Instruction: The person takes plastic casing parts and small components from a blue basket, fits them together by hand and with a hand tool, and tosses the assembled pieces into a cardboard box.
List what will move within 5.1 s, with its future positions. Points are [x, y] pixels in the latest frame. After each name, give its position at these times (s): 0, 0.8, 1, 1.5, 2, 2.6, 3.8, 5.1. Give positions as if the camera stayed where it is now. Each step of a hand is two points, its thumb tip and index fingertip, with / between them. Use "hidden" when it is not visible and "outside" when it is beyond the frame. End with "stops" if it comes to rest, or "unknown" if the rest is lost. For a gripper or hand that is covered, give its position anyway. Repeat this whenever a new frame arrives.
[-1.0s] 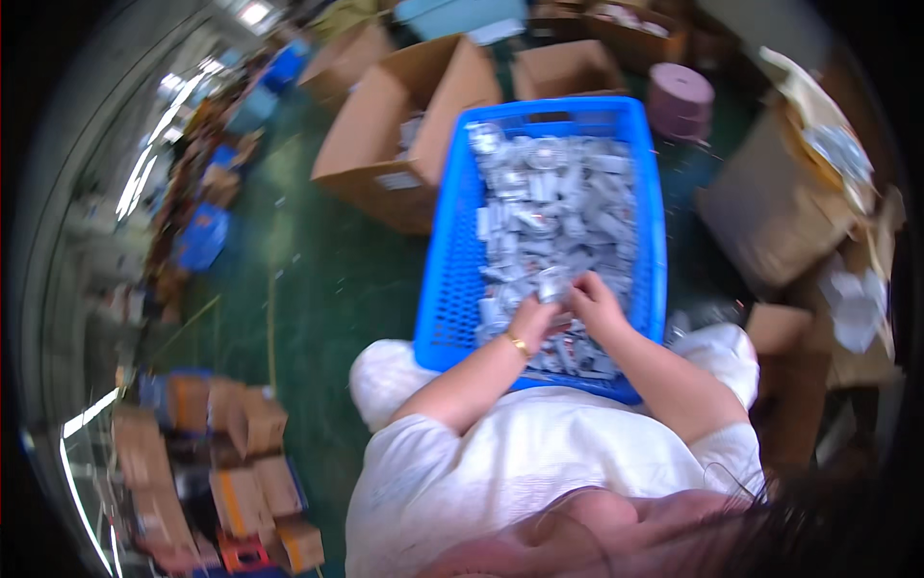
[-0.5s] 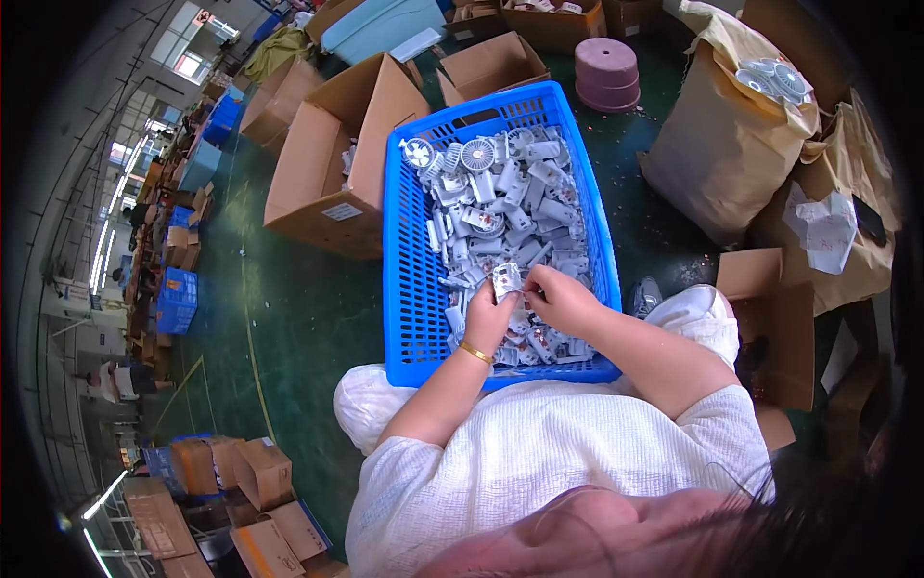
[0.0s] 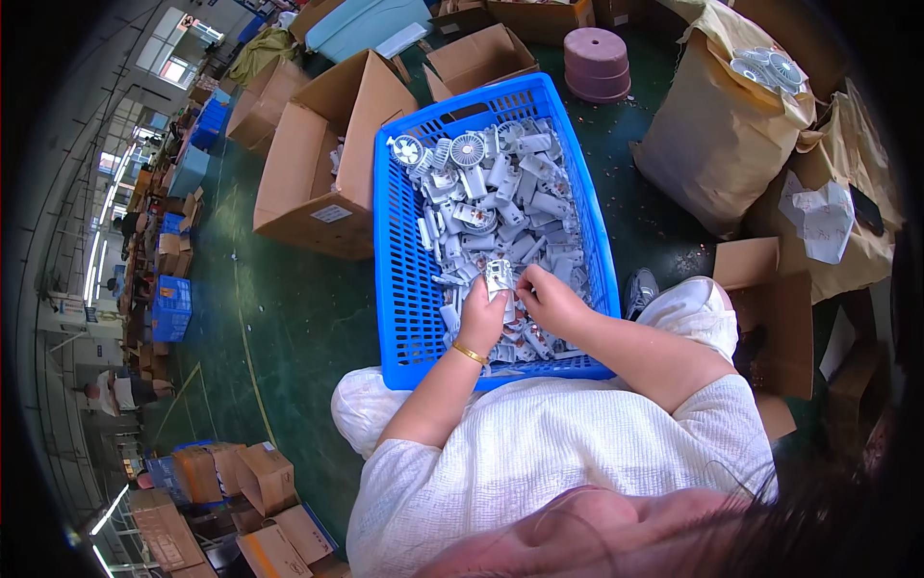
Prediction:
left hand: [505, 292]/[503, 281] [502, 291]/[499, 277] [503, 296]/[501, 284] [498, 294]/[494, 281] [504, 295]/[500, 285] [504, 299]/[502, 286] [501, 290]/[498, 277] [482, 263]/[481, 241]
right hand: [521, 294]/[524, 290] [519, 294]/[522, 290] [518, 295]/[521, 293] [521, 267]/[526, 265] [519, 292]/[521, 287] [516, 299]/[520, 293] [523, 269]/[528, 269] [519, 313]/[523, 315]

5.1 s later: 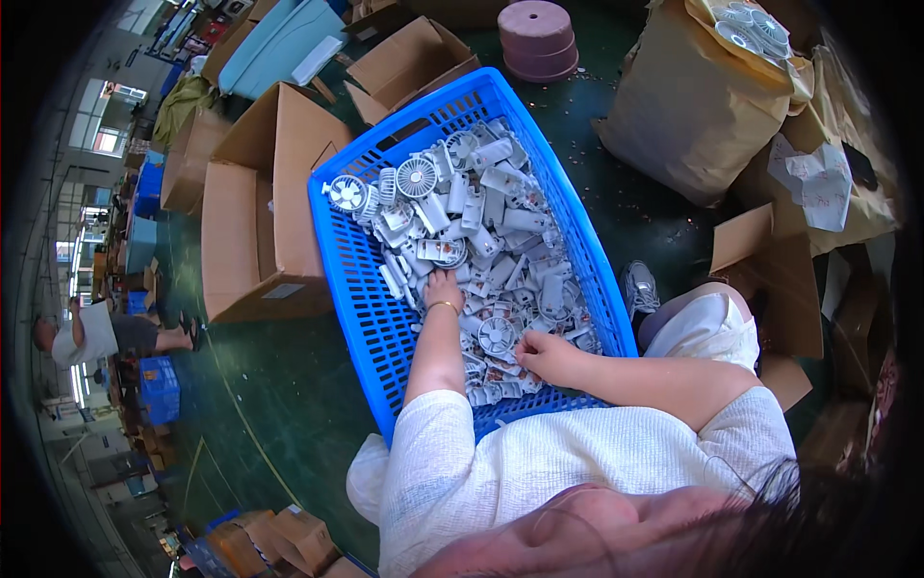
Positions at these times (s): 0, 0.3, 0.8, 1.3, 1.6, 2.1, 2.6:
white plastic casing: hidden [466, 291] [475, 339] [474, 338] [475, 340] [464, 335] [472, 337]
left hand: [459, 291]/[451, 268] [468, 299]/[459, 291] [458, 325]/[460, 317] [481, 353]/[464, 332] [485, 355]/[467, 335] [473, 347]/[454, 328] [483, 349]/[461, 328]
right hand: [516, 359]/[520, 359] [515, 355]/[517, 355] [509, 342]/[510, 335] [506, 351]/[509, 343] [507, 354]/[507, 346] [502, 345]/[505, 340] [503, 343]/[505, 337]

